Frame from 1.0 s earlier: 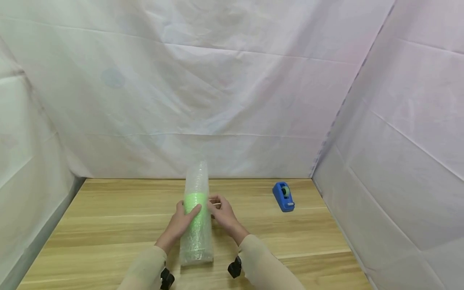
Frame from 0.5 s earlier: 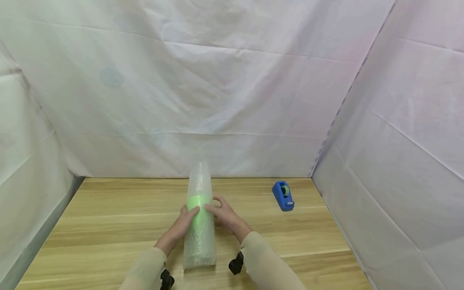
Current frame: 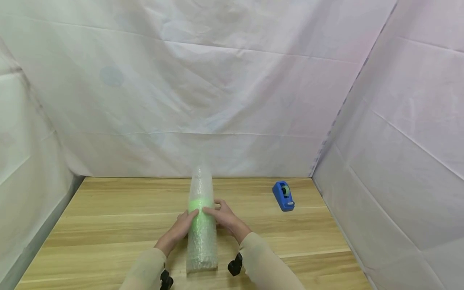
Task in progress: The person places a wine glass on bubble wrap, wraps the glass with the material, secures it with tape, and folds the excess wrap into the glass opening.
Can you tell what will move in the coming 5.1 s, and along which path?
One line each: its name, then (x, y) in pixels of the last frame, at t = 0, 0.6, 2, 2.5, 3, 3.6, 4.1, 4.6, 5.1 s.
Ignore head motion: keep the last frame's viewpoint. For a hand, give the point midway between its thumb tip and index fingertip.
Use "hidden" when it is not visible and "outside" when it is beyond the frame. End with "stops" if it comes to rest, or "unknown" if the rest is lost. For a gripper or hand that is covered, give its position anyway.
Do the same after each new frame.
left hand: (196, 209) (199, 218) stops
right hand: (208, 205) (207, 210) (288, 195) (293, 203) (292, 202) (290, 201) (290, 202) (284, 204) (281, 206)

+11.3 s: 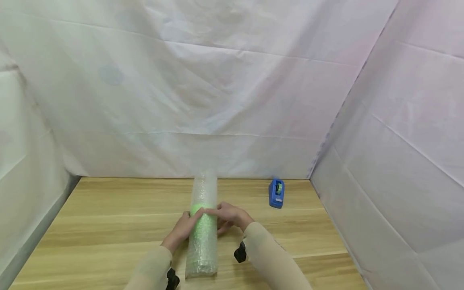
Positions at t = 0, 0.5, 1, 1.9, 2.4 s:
green wine glass in bubble wrap: (204, 223) (203, 224) (203, 224) (202, 213) (203, 195)
left hand: (195, 213) (191, 213) (191, 213) (190, 200) (195, 187)
right hand: (209, 215) (208, 214) (208, 215) (208, 199) (209, 187)

